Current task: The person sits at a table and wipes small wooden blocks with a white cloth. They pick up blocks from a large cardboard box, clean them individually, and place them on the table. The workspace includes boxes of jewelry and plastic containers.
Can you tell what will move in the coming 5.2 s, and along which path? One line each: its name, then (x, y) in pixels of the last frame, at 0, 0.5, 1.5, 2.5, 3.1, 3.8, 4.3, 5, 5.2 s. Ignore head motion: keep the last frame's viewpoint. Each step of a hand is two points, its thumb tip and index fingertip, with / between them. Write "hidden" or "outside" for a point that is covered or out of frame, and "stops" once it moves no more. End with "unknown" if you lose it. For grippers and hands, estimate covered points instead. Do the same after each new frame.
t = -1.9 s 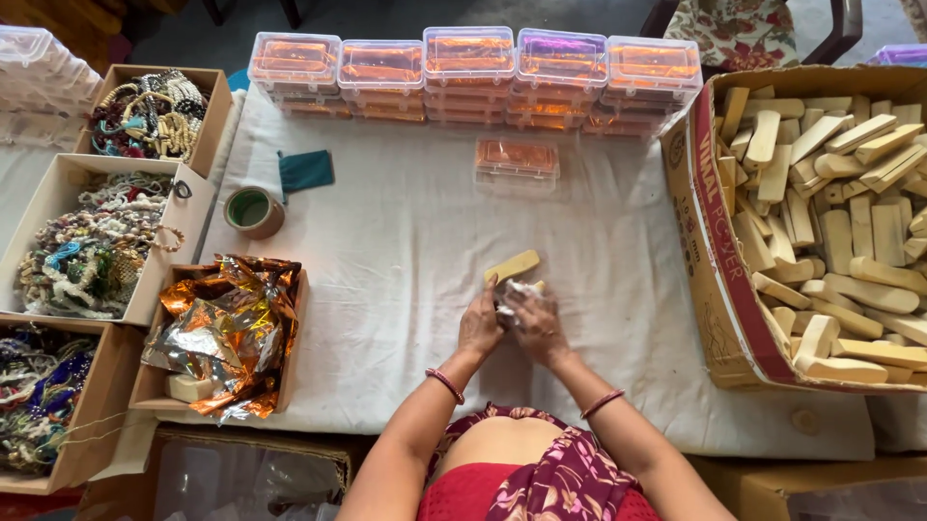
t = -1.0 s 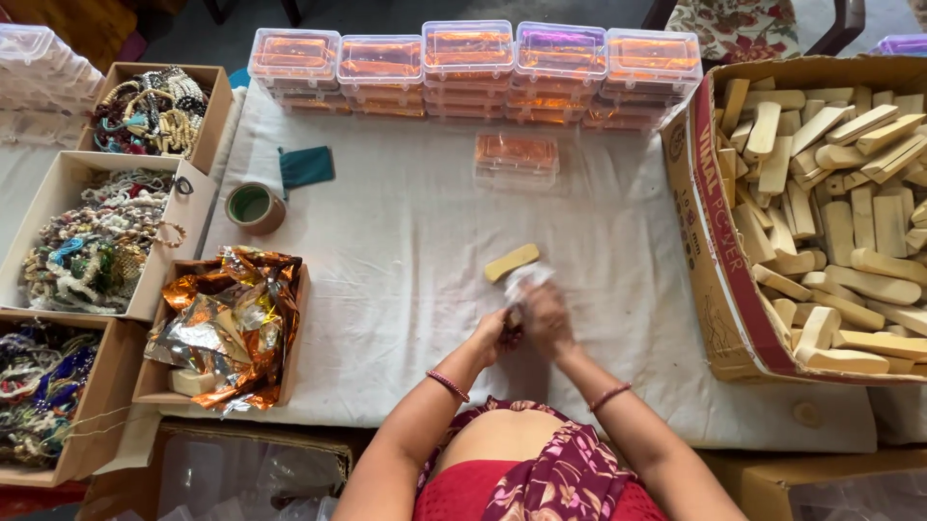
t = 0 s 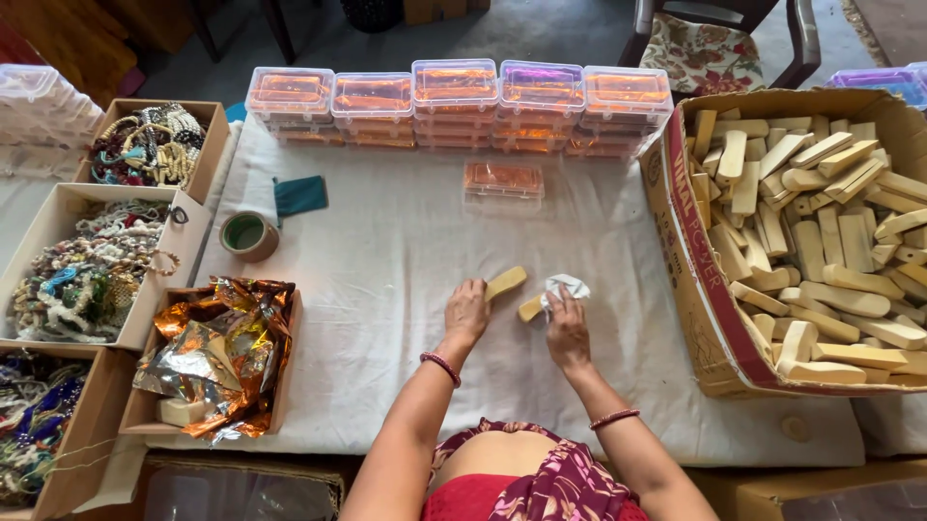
white cloth: (565, 289) (502, 322) (544, 304) (504, 307) (544, 293) (514, 315) (552, 288) (516, 321) (511, 309)
small wooden block: (503, 284) (511, 297) (514, 314) hidden (508, 321) (502, 343) (491, 298) (460, 307) (460, 307)
small wooden block: (533, 307) (569, 295) (569, 295) (569, 295) (569, 295) (569, 295) (599, 288) (500, 325) (500, 313)
left hand: (492, 301)/(486, 282) (485, 300)/(497, 314) (508, 314)/(498, 309) (506, 306)/(518, 311) (511, 309)/(519, 312) (510, 315)/(522, 315) (520, 308)/(514, 293) (494, 292)/(510, 300) (492, 285)/(519, 292)
right hand: (550, 318)/(543, 292) (524, 344)/(498, 327) (542, 325)/(534, 303) (500, 341)/(491, 316) (543, 293)/(543, 285) (507, 333)/(507, 309) (553, 297)/(559, 281) (523, 331)/(521, 312) (496, 342)/(499, 307)

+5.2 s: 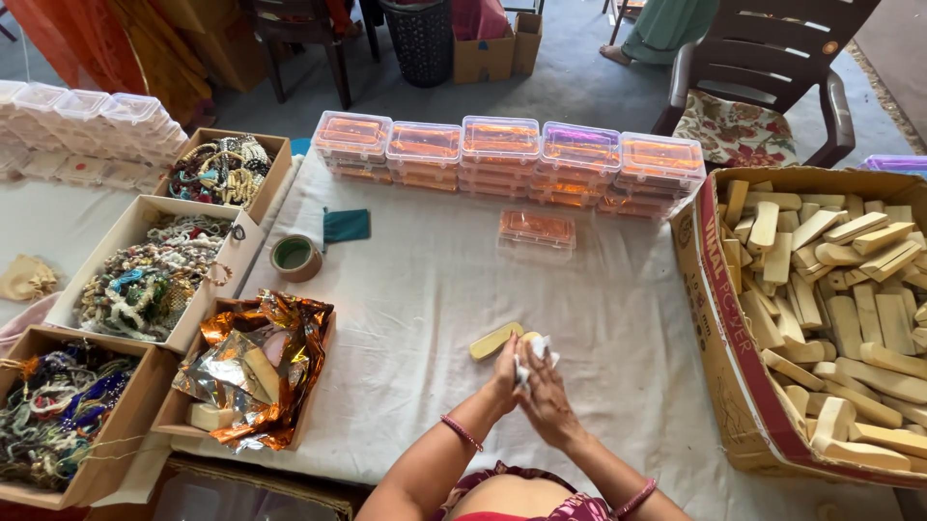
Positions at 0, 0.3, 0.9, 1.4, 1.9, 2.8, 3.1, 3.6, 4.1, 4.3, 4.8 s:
white cloth: (533, 357) (536, 344) (542, 317) (516, 356) (502, 341) (533, 327) (499, 352) (558, 334) (529, 343) (523, 372) (538, 329)
small wooden block: (527, 355) (523, 374) (514, 354) (512, 337) (511, 321) (512, 399) (508, 336) (537, 363) (526, 371) (507, 357) (583, 364)
left hand: (515, 333)/(541, 343) (517, 327)/(542, 336) (517, 323)/(523, 328) (511, 334)/(525, 334) (489, 329)/(506, 330) (509, 362)/(520, 354) (501, 335)/(507, 324) (527, 334)/(552, 334) (519, 336)/(528, 337) (493, 339)/(489, 328) (535, 358)/(534, 344)
right hand: (516, 389)/(522, 354) (540, 343)/(547, 321) (543, 337)/(540, 305) (513, 332)/(514, 316) (498, 363)/(491, 342) (520, 332)/(522, 312) (482, 395)/(484, 365) (571, 344)/(564, 345) (541, 333)/(536, 322) (513, 371)/(518, 348) (518, 347)/(522, 329)

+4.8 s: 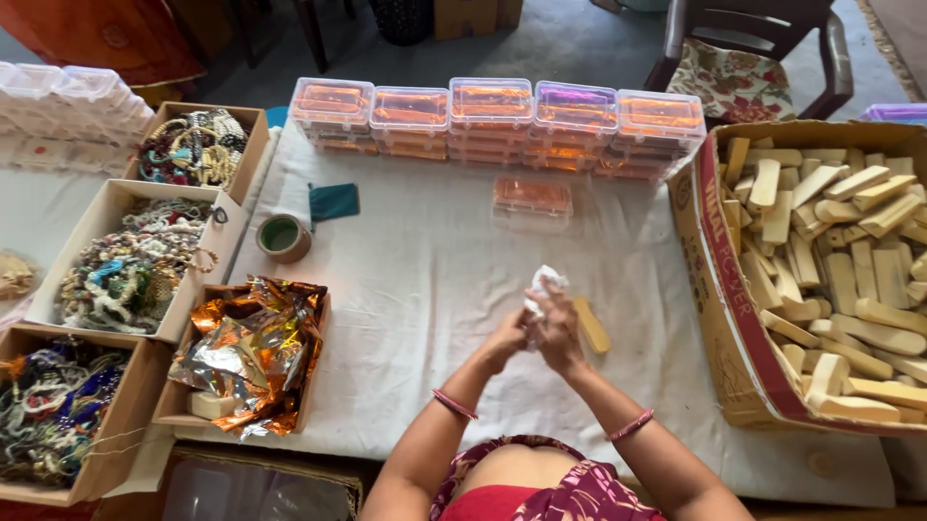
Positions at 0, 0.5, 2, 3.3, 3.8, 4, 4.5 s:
white cloth: (545, 291) (534, 297) (562, 281) (507, 325) (517, 323) (575, 280) (579, 274)
small wooden block: (516, 291) (534, 282) hidden (554, 297) (570, 299) (552, 309) (541, 296)
left hand: (540, 318)/(538, 304) (532, 302)/(536, 281) (533, 293)/(549, 293) (529, 304)/(541, 295) (535, 304)/(549, 304) (551, 310)/(553, 311) (538, 302)/(533, 292)
right hand: (525, 310)/(529, 291) (530, 312)/(540, 284) (544, 277)/(555, 259) (513, 337)/(504, 316) (514, 340)/(510, 322) (569, 283)/(571, 283) (572, 280)/(578, 278)

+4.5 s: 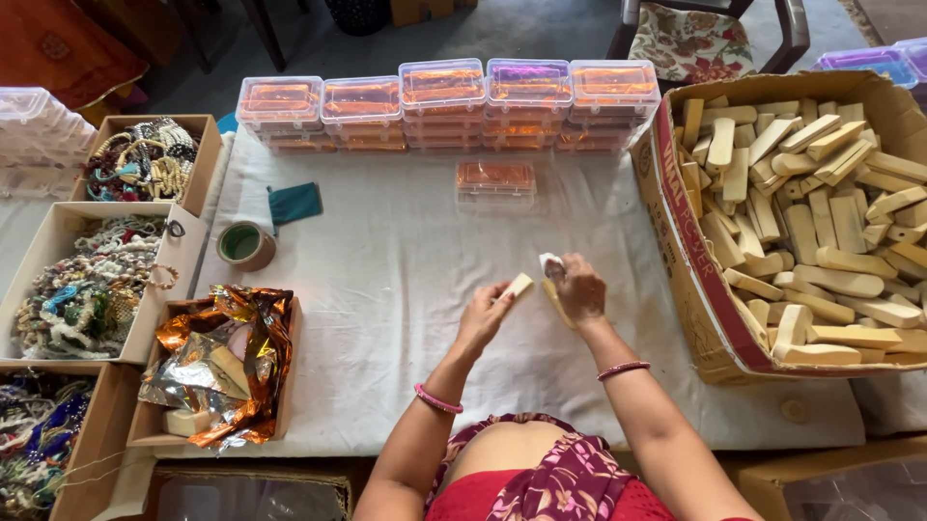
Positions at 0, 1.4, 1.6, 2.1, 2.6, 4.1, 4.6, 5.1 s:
white cloth: (550, 265) (499, 288) (505, 288) (510, 269) (529, 248) (515, 270) (516, 313) (508, 294)
small wooden block: (514, 291) hidden (508, 329) (510, 320) (498, 294) (479, 291) hidden hidden
small wooden block: (555, 298) (555, 298) (555, 298) (555, 298) (555, 298) (501, 327) (507, 279) (527, 276)
left hand: (513, 297)/(509, 287) (484, 292)/(499, 269) (510, 297)/(522, 297) (507, 294)/(518, 300) (502, 292)/(502, 282) (507, 293)/(516, 282) (494, 272)/(492, 262) (506, 306)/(509, 300)
right hand: (544, 271)/(550, 268) (500, 306)/(496, 288) (509, 293)/(516, 276) (515, 278)/(518, 266) (525, 271)/(535, 265) (510, 280)/(509, 270) (517, 304)/(517, 294) (509, 315)/(504, 296)

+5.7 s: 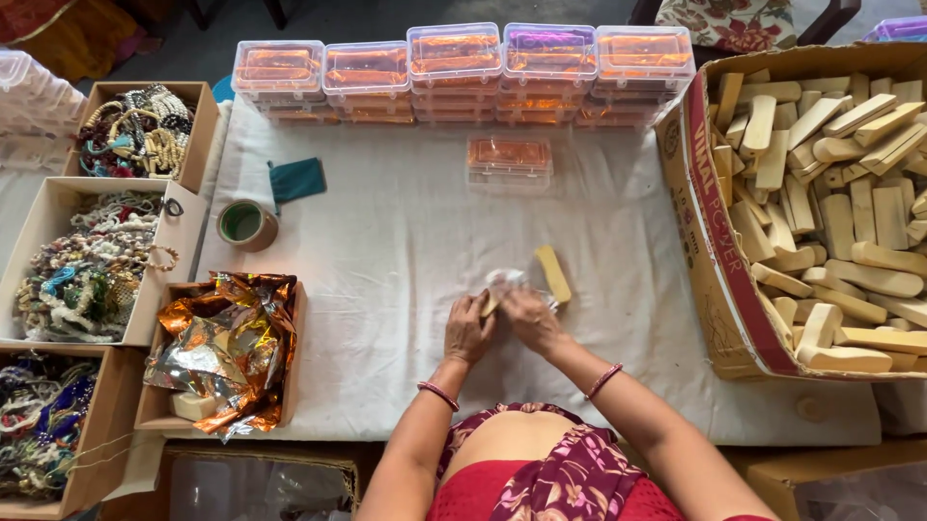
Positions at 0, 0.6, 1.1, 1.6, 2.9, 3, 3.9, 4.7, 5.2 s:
white cloth: (511, 285) (515, 298) (538, 281) (527, 325) (525, 302) (531, 307) (503, 298) (514, 279) (527, 272)
small wooden block: (492, 304) (522, 285) (505, 298) (506, 285) (530, 284) (531, 287) (517, 279) (503, 289) (493, 295)
small wooden block: (552, 274) (552, 274) (552, 274) (516, 292) (536, 300) (536, 302) (529, 290) (510, 305) (497, 315)
left hand: (492, 316)/(486, 294) (494, 321)/(489, 300) (497, 319)/(491, 298) (515, 311)/(496, 285) (516, 313)/(509, 272) (516, 314)/(515, 269) (496, 284)/(510, 292) (507, 306)/(496, 264) (495, 319)/(474, 273)
right hand: (511, 306)/(498, 285) (505, 317)/(489, 294) (542, 293)/(538, 285) (525, 310)/(525, 298) (514, 334)/(512, 301) (529, 328)/(515, 309) (492, 340)/(494, 291) (522, 302)/(510, 269) (499, 305)/(506, 266)

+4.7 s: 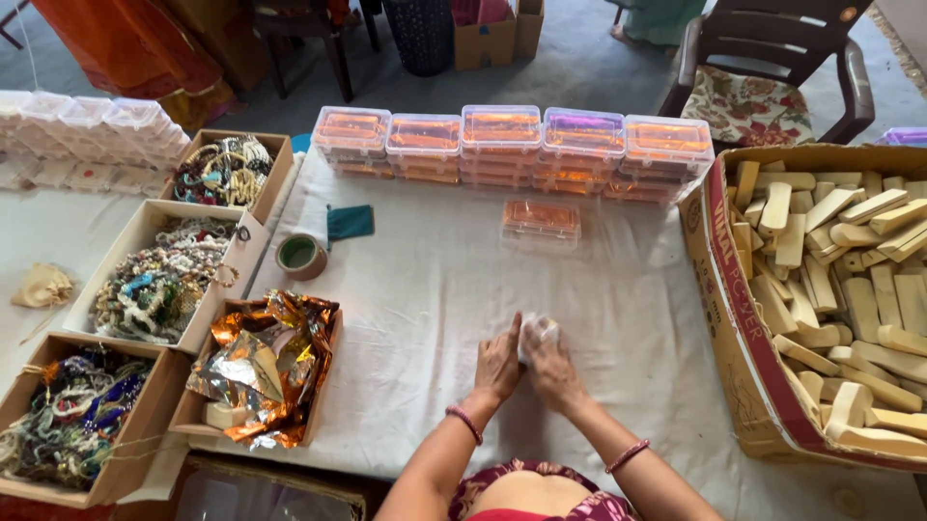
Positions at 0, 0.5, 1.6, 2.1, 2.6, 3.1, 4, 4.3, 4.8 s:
white cloth: (537, 334) (550, 330) (524, 345) (563, 373) (527, 356) (547, 343) (525, 352) (523, 349) (541, 332)
small wooden block: (527, 342) (517, 346) (536, 333) (539, 339) (548, 341) (522, 361) (546, 331) (543, 332) (517, 351)
small wooden block: (535, 351) (522, 357) (545, 339) (544, 354) (558, 349) (528, 372) (553, 340) (550, 341) (521, 365)
left hand: (529, 361)/(522, 317) (516, 373)/(501, 324) (519, 377)/(496, 324) (525, 366)/(527, 330) (521, 351)/(531, 364) (517, 349)/(522, 366) (516, 356)/(510, 314) (516, 364)/(505, 319) (524, 370)/(506, 327)
right hand: (544, 357)/(535, 324) (521, 359)/(531, 322) (510, 373)/(520, 329) (569, 397)/(553, 372) (518, 395)/(524, 350) (526, 369)/(530, 333) (527, 357)/(531, 330) (533, 367)/(526, 349) (524, 355)/(526, 330)

